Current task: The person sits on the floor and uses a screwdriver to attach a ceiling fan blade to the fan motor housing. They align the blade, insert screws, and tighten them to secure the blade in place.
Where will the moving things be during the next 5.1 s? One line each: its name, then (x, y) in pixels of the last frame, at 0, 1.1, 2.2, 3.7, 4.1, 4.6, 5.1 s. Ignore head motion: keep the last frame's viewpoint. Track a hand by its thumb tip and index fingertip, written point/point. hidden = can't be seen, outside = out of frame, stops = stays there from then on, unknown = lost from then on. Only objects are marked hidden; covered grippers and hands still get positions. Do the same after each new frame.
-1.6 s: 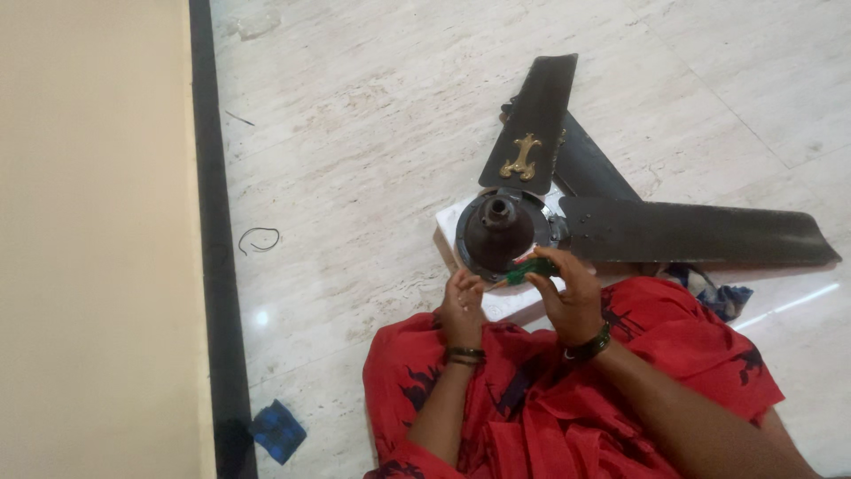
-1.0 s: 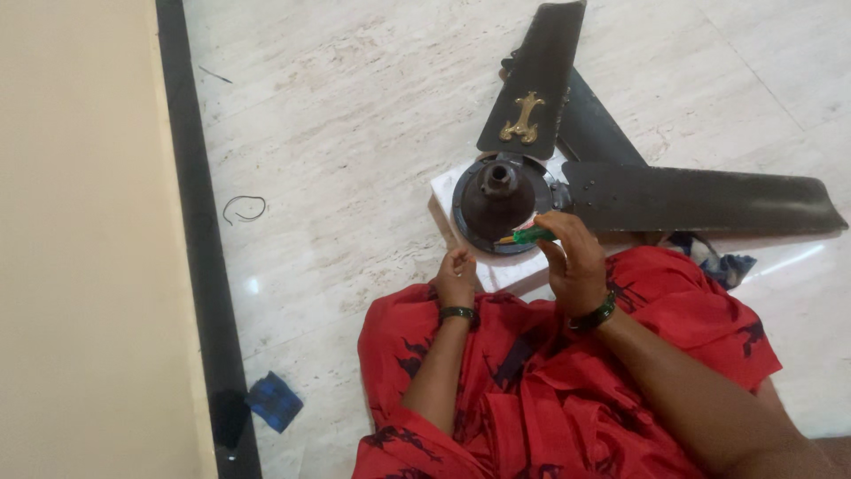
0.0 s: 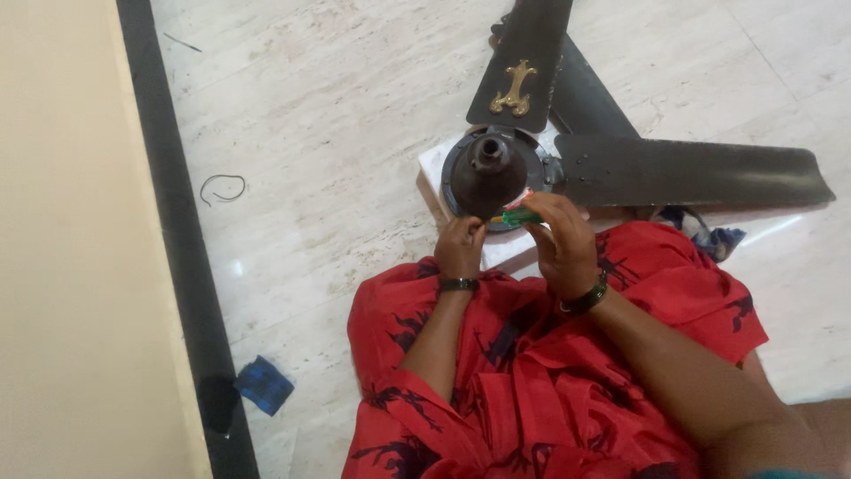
green-handled screwdriver: (517, 216) (526, 222) (528, 224) (531, 222) (530, 222) (491, 211) (470, 212)
left hand: (484, 230)/(478, 226) (482, 237)/(478, 230) (485, 236)/(478, 232) (488, 236)/(477, 235) (489, 236)/(476, 236) (459, 234)/(456, 221) (461, 234)/(457, 224)
right hand: (528, 222)/(529, 203) (535, 226)/(540, 204) (535, 226)/(541, 205) (537, 224)/(544, 204) (536, 227)/(543, 205) (499, 213)/(497, 193) (483, 208)/(470, 190)

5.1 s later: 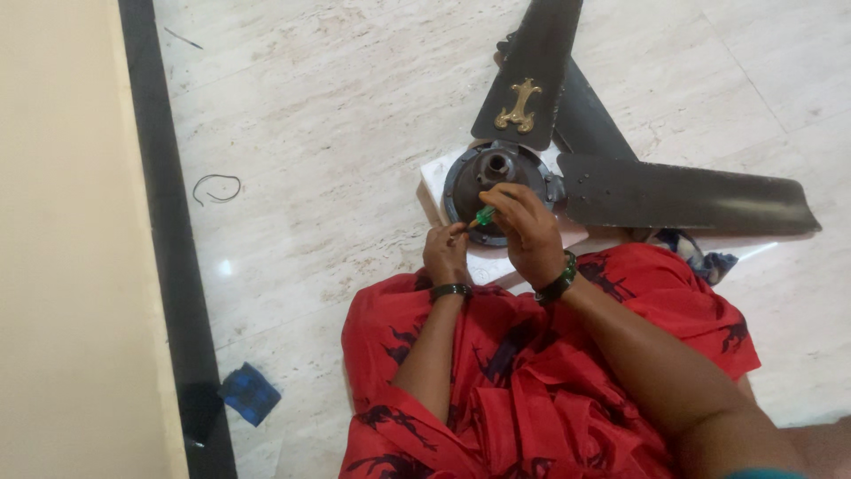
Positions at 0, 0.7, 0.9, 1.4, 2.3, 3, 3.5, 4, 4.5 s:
left hand: (465, 236)/(462, 226) (465, 232)/(462, 224) (463, 235)/(461, 225) (465, 234)/(462, 225) (468, 233)/(463, 224) (465, 221)/(464, 214) (475, 224)/(469, 214) stops
right hand: (498, 213)/(487, 194) (483, 207)/(476, 181) (484, 206)/(479, 179) (480, 205)/(475, 179) (478, 201)/(472, 176) (469, 216)/(450, 190) (476, 204)/(469, 186) (474, 214)/(477, 195) (479, 217)/(480, 199)

